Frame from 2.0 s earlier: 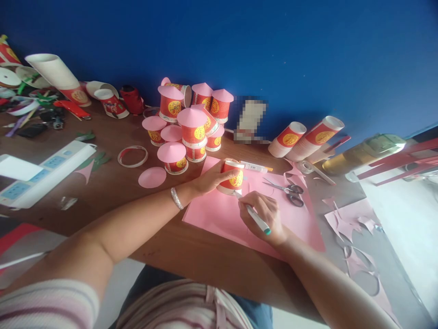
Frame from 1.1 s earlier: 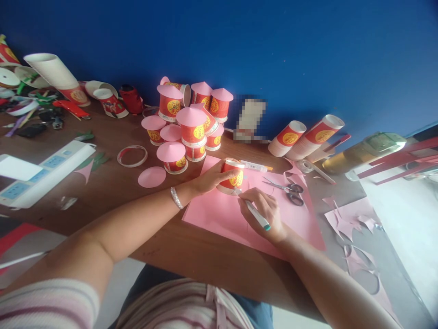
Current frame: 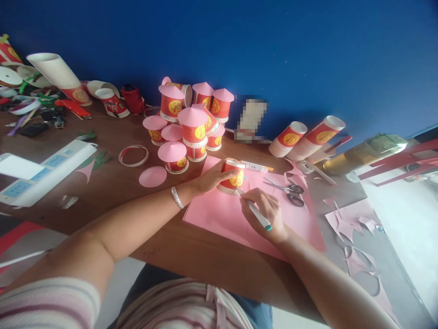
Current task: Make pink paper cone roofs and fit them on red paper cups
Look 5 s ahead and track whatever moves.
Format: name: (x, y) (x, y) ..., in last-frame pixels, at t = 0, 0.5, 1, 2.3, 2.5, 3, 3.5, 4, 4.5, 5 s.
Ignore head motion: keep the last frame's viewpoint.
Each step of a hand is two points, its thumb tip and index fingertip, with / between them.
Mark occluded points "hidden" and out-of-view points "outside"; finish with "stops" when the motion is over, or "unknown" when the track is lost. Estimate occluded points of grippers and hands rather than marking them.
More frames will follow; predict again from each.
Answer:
white marker with green end: (259, 216) (259, 215) (260, 215) (258, 222) (257, 222) (256, 220) (260, 221) (255, 220) (254, 219) (254, 228)
right hand: (245, 198)/(243, 202) (246, 197)/(244, 202) (248, 196)/(246, 203) (244, 203)/(241, 210) (243, 203)/(240, 210) (244, 202)/(241, 209) (247, 202)/(245, 210) (244, 202)/(240, 209) (244, 200)/(239, 206) (239, 207)/(236, 213)

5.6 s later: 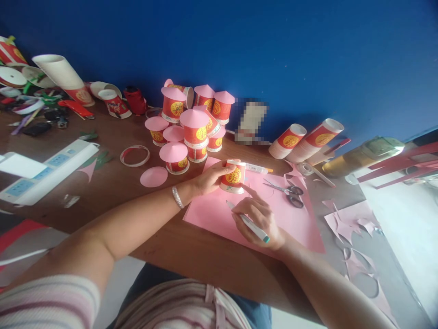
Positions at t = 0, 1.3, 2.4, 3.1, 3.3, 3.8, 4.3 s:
white marker with green end: (252, 226) (261, 215) (262, 218) (260, 216) stops
left hand: (236, 167)/(241, 163) (239, 170)/(239, 172) stops
right hand: (237, 214)/(234, 218) (247, 198)/(244, 204) (247, 201)/(245, 207) (246, 198)/(244, 204) (248, 197)/(246, 205) (246, 201)/(244, 208) (244, 200)/(243, 207)

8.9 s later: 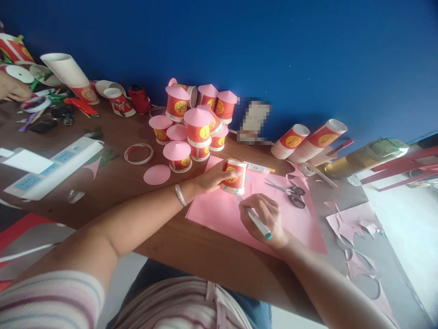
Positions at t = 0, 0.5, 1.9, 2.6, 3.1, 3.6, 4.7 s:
white marker with green end: (259, 223) (258, 219) (257, 196) (255, 197) (262, 197) (265, 212) (257, 215)
left hand: (243, 172)/(243, 170) (244, 173)/(243, 169) (238, 164)/(244, 162) (245, 171)/(246, 172) (244, 169)/(238, 172) (247, 169)/(245, 171) (249, 170)/(245, 173)
right hand: (246, 204)/(243, 211) (246, 201)/(243, 209) (250, 191)/(245, 185) (245, 197)/(243, 182) (253, 191)/(246, 183) (252, 195)/(250, 199) (248, 199)/(244, 202)

